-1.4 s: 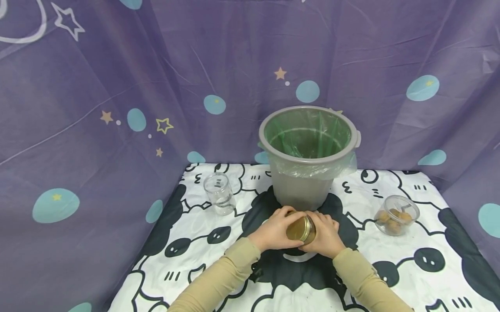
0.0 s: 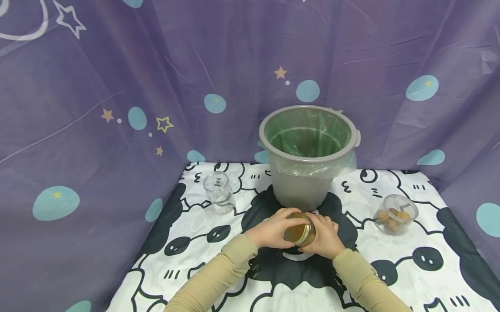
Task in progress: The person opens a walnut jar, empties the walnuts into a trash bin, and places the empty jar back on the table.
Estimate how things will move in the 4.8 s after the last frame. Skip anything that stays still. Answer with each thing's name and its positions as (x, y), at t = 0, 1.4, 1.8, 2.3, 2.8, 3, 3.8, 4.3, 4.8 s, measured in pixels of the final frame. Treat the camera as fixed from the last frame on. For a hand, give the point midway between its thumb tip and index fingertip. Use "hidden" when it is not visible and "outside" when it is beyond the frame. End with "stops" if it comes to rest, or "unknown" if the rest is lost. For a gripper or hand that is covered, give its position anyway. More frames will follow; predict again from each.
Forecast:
clear plastic jar: (311, 231) (311, 230) (310, 231) (309, 231) (308, 228) (307, 228) (311, 221) stops
gold metal jar lid: (298, 229) (298, 229) (297, 230) (296, 229) (293, 225) (291, 223) (261, 223) (251, 223) (249, 224)
left hand: (296, 234) (295, 235) (294, 235) (295, 225) (293, 220) (291, 220) (257, 219) (248, 220) (245, 221)
right hand: (295, 232) (295, 231) (294, 232) (294, 231) (294, 230) (294, 229) (304, 224) stops

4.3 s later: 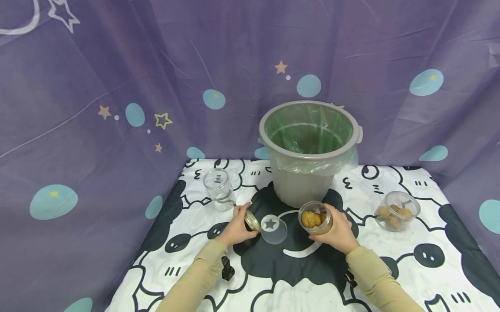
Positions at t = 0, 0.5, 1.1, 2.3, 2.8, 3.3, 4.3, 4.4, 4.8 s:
clear plastic jar: (316, 218) (314, 219) (315, 220) (319, 220) (321, 220) (321, 219) (328, 218) (330, 217) (348, 203)
bunch of walnuts: (312, 219) (311, 219) (311, 221) (316, 222) (318, 221) (318, 220) (325, 219) (327, 218) (346, 204)
left hand: (249, 217) (245, 218) (239, 224) (238, 219) (240, 203) (247, 171) (278, 153) stops
right hand: (308, 221) (307, 221) (307, 223) (310, 223) (313, 223) (314, 222) (320, 220) (323, 219) (341, 207)

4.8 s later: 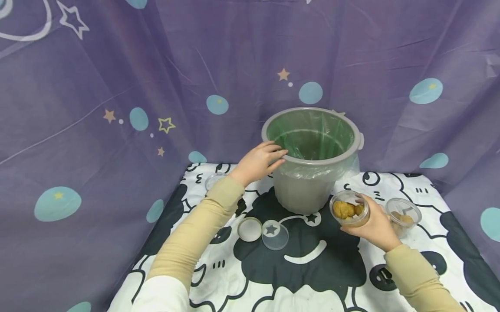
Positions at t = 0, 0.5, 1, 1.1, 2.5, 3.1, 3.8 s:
clear plastic jar: (349, 209) (375, 185) (384, 158) (383, 150) (353, 130) (347, 129) (343, 129)
bunch of walnuts: (347, 210) (372, 185) (380, 159) (378, 152) (352, 134) (346, 135) (342, 135)
right hand: (342, 212) (365, 187) (377, 162) (376, 155) (349, 132) (344, 131) (342, 129)

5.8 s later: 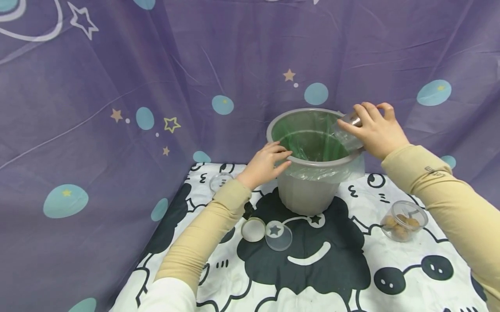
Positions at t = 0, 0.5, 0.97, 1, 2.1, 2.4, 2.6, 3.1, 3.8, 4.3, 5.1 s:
clear plastic jar: (350, 132) (348, 132) (349, 129) (349, 129) (358, 127) (367, 124) (375, 124) (387, 139) (376, 177) (368, 194) (348, 223)
right hand: (347, 127) (346, 126) (346, 127) (346, 127) (358, 126) (364, 126) (371, 128) (384, 142) (373, 179) (364, 196) (345, 224)

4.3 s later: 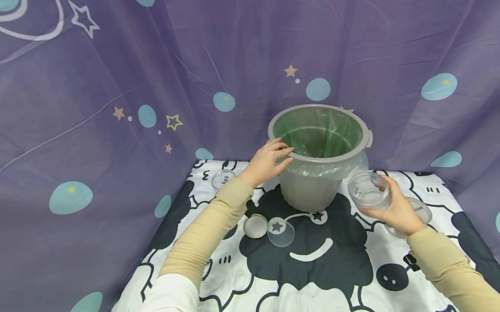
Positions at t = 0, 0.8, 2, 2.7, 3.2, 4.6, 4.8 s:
clear plastic jar: (370, 192) (351, 220) (351, 232) stops
right hand: (366, 193) (347, 221) (346, 232) (351, 233) (360, 234) (400, 236) (408, 233)

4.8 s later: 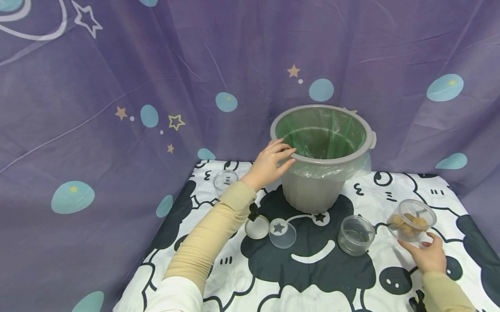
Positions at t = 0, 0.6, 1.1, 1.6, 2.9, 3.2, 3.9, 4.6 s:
clear lidded container of walnuts: (412, 220) (412, 220) (413, 221) (413, 220) (414, 214) (411, 212) (412, 207) (409, 200)
right hand: (411, 236) (417, 231) (414, 226) (409, 224) (412, 216) (410, 216) (409, 211) (402, 203)

